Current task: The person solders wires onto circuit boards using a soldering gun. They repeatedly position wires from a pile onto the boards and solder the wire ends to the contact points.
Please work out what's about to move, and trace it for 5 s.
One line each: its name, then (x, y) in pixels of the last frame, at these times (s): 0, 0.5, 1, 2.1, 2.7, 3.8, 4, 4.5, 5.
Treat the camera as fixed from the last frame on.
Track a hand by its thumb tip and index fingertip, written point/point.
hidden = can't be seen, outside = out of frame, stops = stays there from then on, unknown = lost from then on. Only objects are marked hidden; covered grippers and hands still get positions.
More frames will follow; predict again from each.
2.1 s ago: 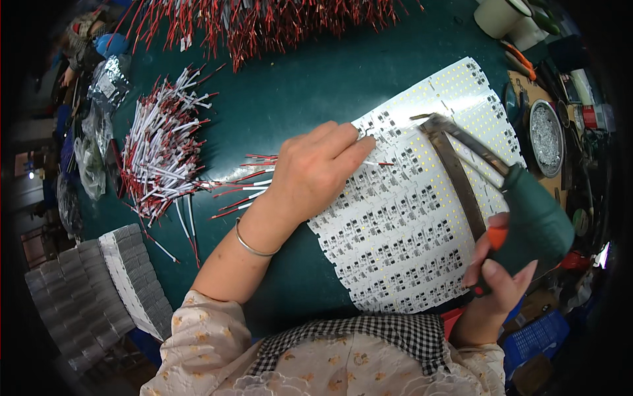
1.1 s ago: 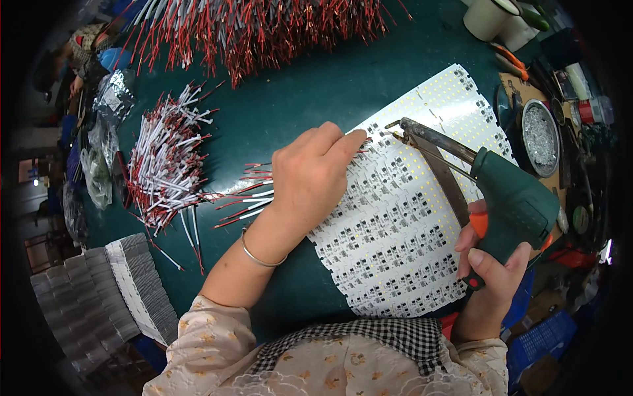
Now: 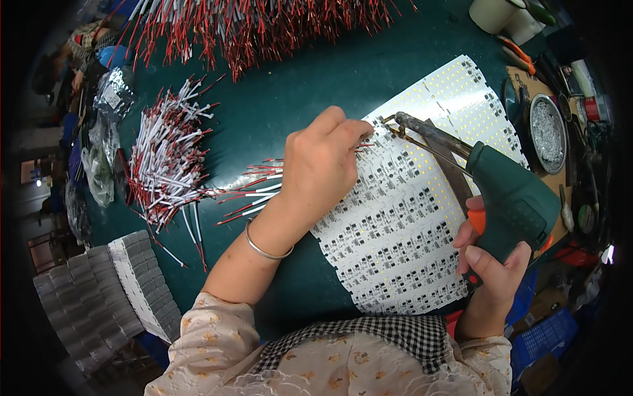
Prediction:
green soldering gun: (500, 183) (489, 184) (506, 184) (488, 205) (520, 210) (539, 253) (533, 261) (529, 287) (521, 284)
left hand: (352, 136)/(367, 129) (357, 138)/(369, 132) (356, 138)/(370, 132) (361, 143)/(375, 139) (350, 146)/(373, 141) (211, 217)/(199, 218) (196, 213)/(185, 218) (191, 241)/(193, 226) (185, 228)/(178, 222)
right hand: (472, 248)/(480, 195) (462, 247)/(470, 200) (478, 240)/(486, 198) (457, 263)/(467, 217) (478, 260)/(490, 212) (494, 294)/(512, 243) (485, 306)/(504, 252) (477, 324)/(503, 273) (468, 323)/(491, 272)

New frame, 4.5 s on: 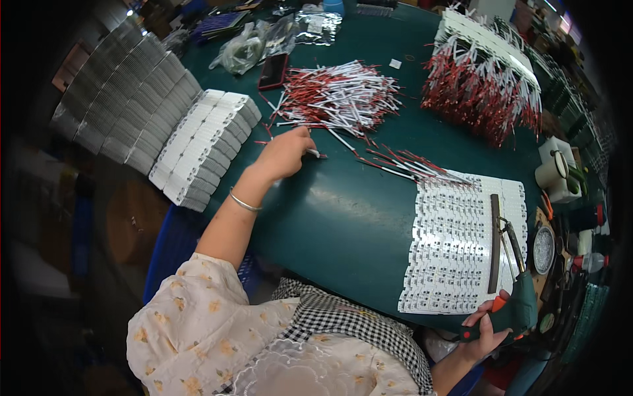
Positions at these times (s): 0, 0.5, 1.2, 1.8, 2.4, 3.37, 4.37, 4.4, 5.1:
green soldering gun: (522, 294) (520, 285) (520, 286) (525, 292) (537, 287) (536, 299) (475, 266) (474, 266) (463, 257)
bunch of red and white wires: hidden hidden hidden hidden (325, 128) (366, 168) (380, 202) stops
left hand: (298, 156)/(312, 149) (306, 144)/(305, 136) (332, 97)/(333, 85) (333, 89)/(335, 86) (337, 117)/(341, 116) (379, 170)/(388, 162) (390, 208)/(411, 204) stops
right hand: (486, 316)/(504, 291) (484, 308)/(500, 283) (485, 308)/(501, 285) (491, 311)/(508, 290) (503, 307)/(519, 284) (502, 321)/(518, 296) (445, 289)/(456, 269) (444, 289)/(455, 268) (438, 282)/(446, 263)

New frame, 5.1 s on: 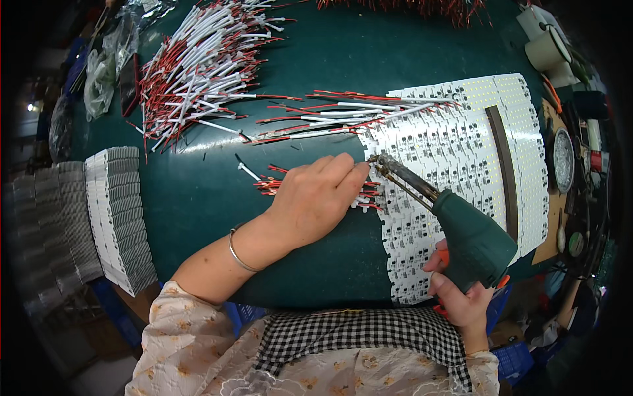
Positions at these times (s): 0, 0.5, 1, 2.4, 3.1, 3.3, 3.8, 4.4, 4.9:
green soldering gun: (466, 228) (499, 233) (483, 251) (520, 242) (516, 235) (511, 234) (507, 232) (481, 229) (477, 227)
bunch of red and white wires: (316, 188) (317, 189) (314, 181) (314, 187) (328, 173) (325, 173) (323, 178) stops
left hand: (335, 188)/(364, 166) (336, 189)/(365, 167) (337, 176)/(362, 169) (334, 182)/(361, 166) (341, 169)/(372, 156) (336, 164)/(367, 155) (338, 164)/(370, 155) (346, 166)/(368, 160) (337, 169)/(371, 161)
right hand: (435, 277)/(443, 241) (449, 283)/(463, 240) (440, 300)/(457, 258) (478, 291)/(489, 246) (475, 289)/(492, 238) (474, 283)/(484, 239) (468, 283)/(479, 238) (446, 283)/(458, 238) (443, 279)/(460, 230)

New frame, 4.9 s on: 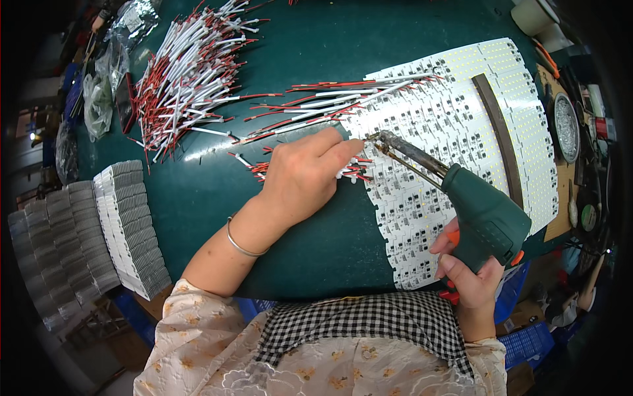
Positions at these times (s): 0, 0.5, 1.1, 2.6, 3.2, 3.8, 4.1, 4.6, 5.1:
green soldering gun: (476, 205) (469, 203) (505, 206) (518, 209) (532, 214) (511, 208) (507, 206) (488, 200) (479, 198)
bunch of red and white wires: (310, 169) (310, 167) (310, 168) (311, 174) (320, 156) (325, 163) (323, 161) stops
left hand: (325, 158)/(356, 146) (324, 155)/(355, 144) (325, 155)/(357, 144) (331, 165)/(359, 151) (341, 150)/(359, 131) (336, 151)/(364, 138) (330, 149)/(364, 136) stops
right hand: (444, 262)/(458, 209) (441, 257)/(446, 221) (469, 256)/(481, 213) (480, 261)/(489, 216) (496, 271)/(510, 219) (477, 265)/(489, 213) (474, 265)/(484, 212) (459, 255)/(470, 207) (450, 257)/(456, 221)

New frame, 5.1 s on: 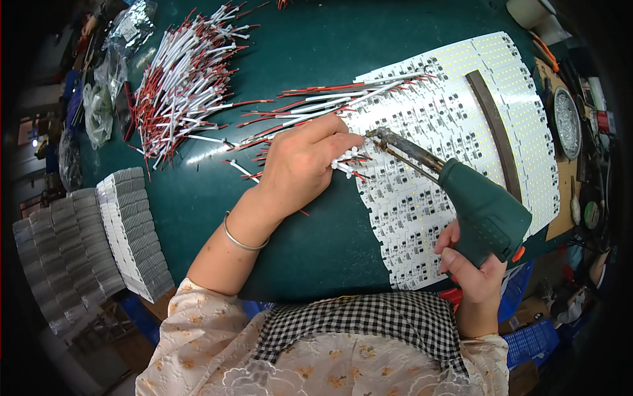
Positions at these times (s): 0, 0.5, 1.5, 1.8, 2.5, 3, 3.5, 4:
green soldering gun: (475, 199) (484, 197) (502, 219) (487, 218) (497, 217) (573, 215) (524, 205) (506, 201)
left hand: (319, 154)/(355, 140) (321, 152)/(355, 139) (324, 153)/(359, 143) (330, 147)/(359, 144) (334, 149)/(358, 146) (325, 158)/(363, 144) (332, 142)/(364, 123) (330, 148)/(367, 132)
right hand: (445, 260)/(451, 223) (455, 254)/(469, 202) (464, 273)/(476, 224) (449, 276)/(461, 231) (459, 270)/(471, 228) (522, 276)/(538, 215) (489, 266)/(501, 209) (473, 259)/(484, 204)

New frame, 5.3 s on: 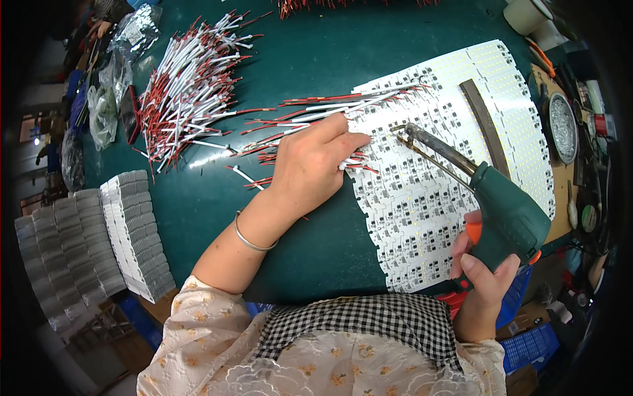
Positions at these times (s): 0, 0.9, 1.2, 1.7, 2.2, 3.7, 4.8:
green soldering gun: (501, 203) (468, 223) (495, 217) (538, 211) (528, 208) (486, 197) (495, 216)
bunch of red and white wires: (316, 160) (318, 162) (318, 164) (321, 165) (336, 156) stops
left hand: (337, 151)/(361, 141) (332, 160)/(369, 145) (337, 161)/(368, 147) (340, 155)/(371, 138) (352, 142)/(382, 118) (350, 147)/(380, 133) (356, 146)/(382, 141)
right hand: (467, 255)/(480, 207) (436, 268)/(440, 250) (457, 267)/(470, 222) (495, 262)/(511, 214) (490, 259)/(504, 210) (456, 248)/(467, 207) (462, 266)/(475, 222)

